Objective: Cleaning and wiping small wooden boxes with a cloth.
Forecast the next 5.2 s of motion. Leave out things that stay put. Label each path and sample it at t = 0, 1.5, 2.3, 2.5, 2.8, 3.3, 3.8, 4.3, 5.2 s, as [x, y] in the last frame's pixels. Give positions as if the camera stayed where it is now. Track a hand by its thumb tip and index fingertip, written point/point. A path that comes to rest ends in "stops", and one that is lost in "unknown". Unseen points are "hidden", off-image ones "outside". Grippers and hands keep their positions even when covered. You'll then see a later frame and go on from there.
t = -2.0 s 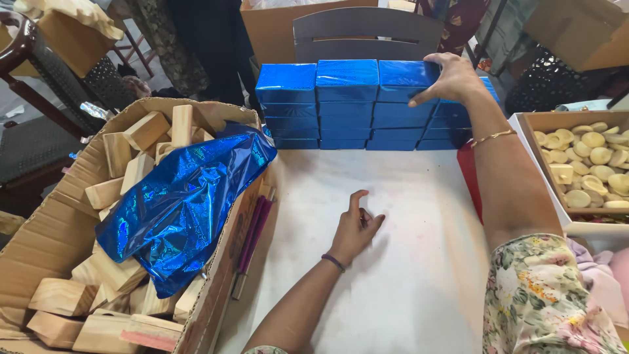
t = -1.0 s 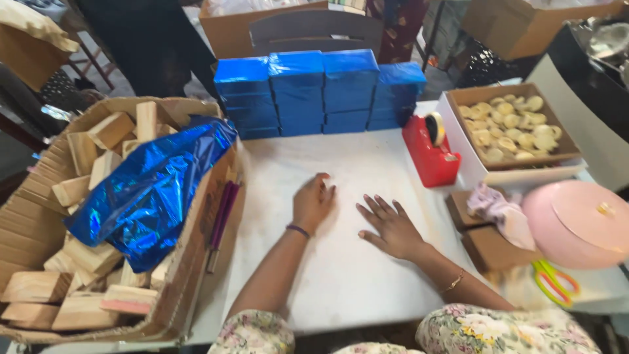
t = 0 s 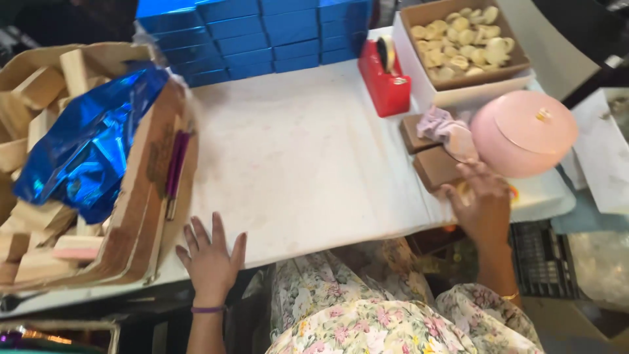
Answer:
small wooden box: [439, 168] [311, 118] [309, 116] [306, 111] [312, 108] [320, 111] [326, 115] [324, 115] [331, 108]
pale pink cloth: [447, 132] [447, 132] [335, 122] [312, 115] [319, 106] [326, 113] [330, 117] [322, 123] [309, 123]
left hand: [243, 237]/[214, 214] [301, 126]/[294, 115] [318, 143]/[300, 108] [316, 141]/[299, 101] [322, 140]/[306, 99] [329, 141]/[318, 99] [341, 144]/[317, 88] [328, 139]/[311, 89] [327, 137]/[324, 127]
right hand: [445, 187]/[461, 165] [374, 142]/[383, 121] [354, 101]/[353, 95] [315, 106]/[312, 88] [322, 104]/[319, 82] [330, 98]/[328, 88] [326, 106]/[325, 100] [312, 115]/[319, 106] [307, 121]/[308, 106]

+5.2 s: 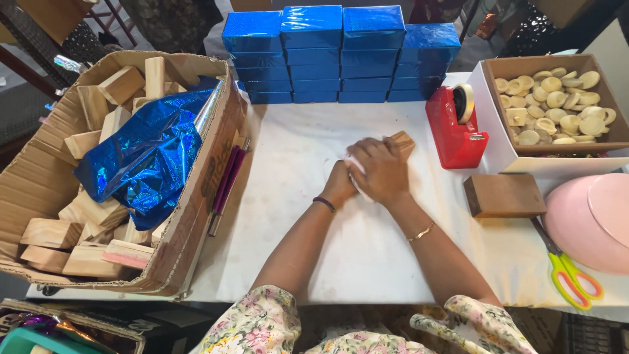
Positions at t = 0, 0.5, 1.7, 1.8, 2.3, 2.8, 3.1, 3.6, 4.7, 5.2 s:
pale pink cloth: [360, 169] [374, 169] [366, 166] [367, 168] [367, 171] [389, 155] [385, 155] [387, 156] [377, 162] [370, 159]
left hand: [369, 177]/[366, 165] [372, 177]/[370, 164] [369, 174]/[370, 166] [370, 176]/[366, 165] [372, 179]/[369, 162] [311, 145]/[304, 131] [304, 139]/[283, 116] [302, 137]/[274, 115] [384, 190]/[373, 175] [380, 183]/[372, 166]
right hand: [354, 162]/[356, 147] [374, 150]/[374, 149] [357, 159]/[364, 147] [358, 161]/[364, 148] [353, 159]/[361, 151] [390, 138]/[395, 139] [389, 139]/[393, 139] [390, 139]/[394, 138] [372, 154]/[375, 147] [360, 158]/[367, 150]

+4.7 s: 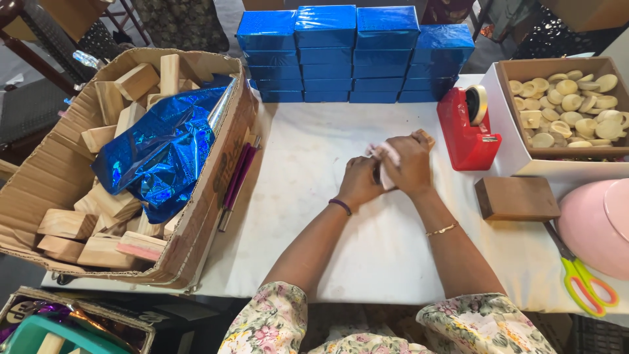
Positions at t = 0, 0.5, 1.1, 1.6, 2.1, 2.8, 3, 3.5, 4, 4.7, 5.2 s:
pale pink cloth: [387, 160] [380, 157] [382, 155] [419, 140] [416, 139] [416, 139] [416, 139] [417, 139] [417, 139] [416, 136] [411, 143]
left hand: [393, 189]/[382, 173] [389, 182]/[381, 165] [388, 176]/[379, 165] [364, 169]/[333, 142] [335, 143]/[323, 136] [327, 135]/[318, 131] [330, 144]/[319, 136] [329, 136]/[320, 129] [365, 149]/[331, 111] [395, 175]/[378, 129] [391, 177]/[384, 154]
right hand: [381, 153]/[385, 146] [370, 156]/[377, 148] [376, 152]/[376, 148] [414, 133]/[412, 132] [415, 134]/[414, 131] [414, 133]/[413, 130] [414, 133]/[412, 130] [413, 132]/[412, 130] [413, 132]/[411, 131] [415, 131]/[414, 130] [409, 137]/[408, 134]

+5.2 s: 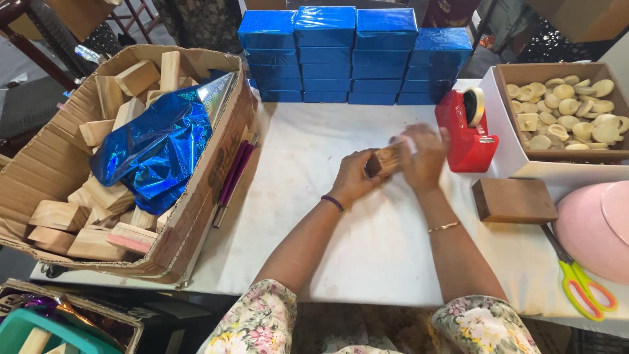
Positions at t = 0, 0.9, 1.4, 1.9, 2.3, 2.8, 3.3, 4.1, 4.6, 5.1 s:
pale pink cloth: [407, 144] [408, 141] [395, 146] [380, 150] [374, 154] [392, 145] [417, 157] [413, 146] [411, 142] [402, 146]
right hand: [405, 138]/[404, 135] [407, 136]/[408, 138] [390, 141]/[391, 138] [377, 150]/[380, 144] [370, 150]/[374, 147] [383, 143]/[388, 139] [429, 126]/[422, 134] [410, 140]/[406, 138] [414, 140]/[406, 138] [401, 143]/[395, 140]

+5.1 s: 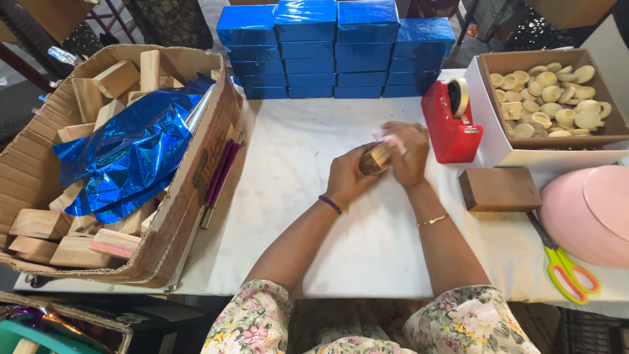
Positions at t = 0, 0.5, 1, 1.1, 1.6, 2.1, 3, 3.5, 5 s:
pale pink cloth: [391, 141] [365, 154] [376, 147] [365, 147] [389, 138] [379, 144] [400, 134] [369, 156] [398, 139]
left hand: [384, 170]/[378, 145] [372, 165]/[367, 155] [374, 163]/[370, 147] [371, 165]/[367, 155] [384, 168]/[375, 143] [379, 169]/[369, 141] [390, 170]/[375, 141] [379, 174]/[374, 161] [385, 185]/[364, 176]
right hand: [390, 137]/[384, 135] [349, 163]/[355, 150] [364, 150]/[365, 141] [351, 160]/[354, 147] [383, 139]/[381, 129] [368, 145]/[369, 132] [415, 130]/[393, 132] [359, 154]/[367, 147] [392, 133]/[394, 136]

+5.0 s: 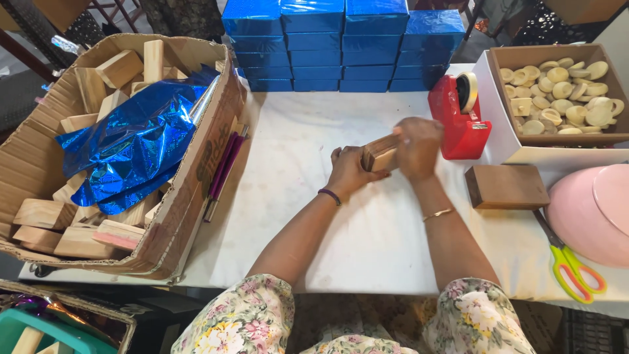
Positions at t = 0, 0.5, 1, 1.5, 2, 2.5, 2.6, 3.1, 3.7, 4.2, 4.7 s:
pale pink cloth: [401, 133] [412, 124] [403, 132] [400, 134] [377, 147] [363, 154] [375, 146] [368, 150] [370, 148] [361, 154] [407, 125]
left hand: [388, 179]/[366, 170] [388, 178]/[374, 161] [387, 179]/[367, 170] [389, 179]/[372, 164] [385, 178]/[374, 165] [375, 168]/[370, 166] [383, 179]/[369, 169] [381, 179]/[368, 170] [382, 179]/[367, 169] [376, 172]/[371, 161] [389, 178]/[373, 160]
right hand: [395, 127]/[398, 130] [408, 120]/[406, 128] [392, 131]/[396, 133] [391, 133]/[393, 133] [369, 148]/[370, 141] [357, 153]/[360, 146] [368, 146]/[371, 141] [361, 147]/[367, 145] [362, 149]/[367, 143] [358, 152]/[361, 145] [417, 116]/[412, 115]

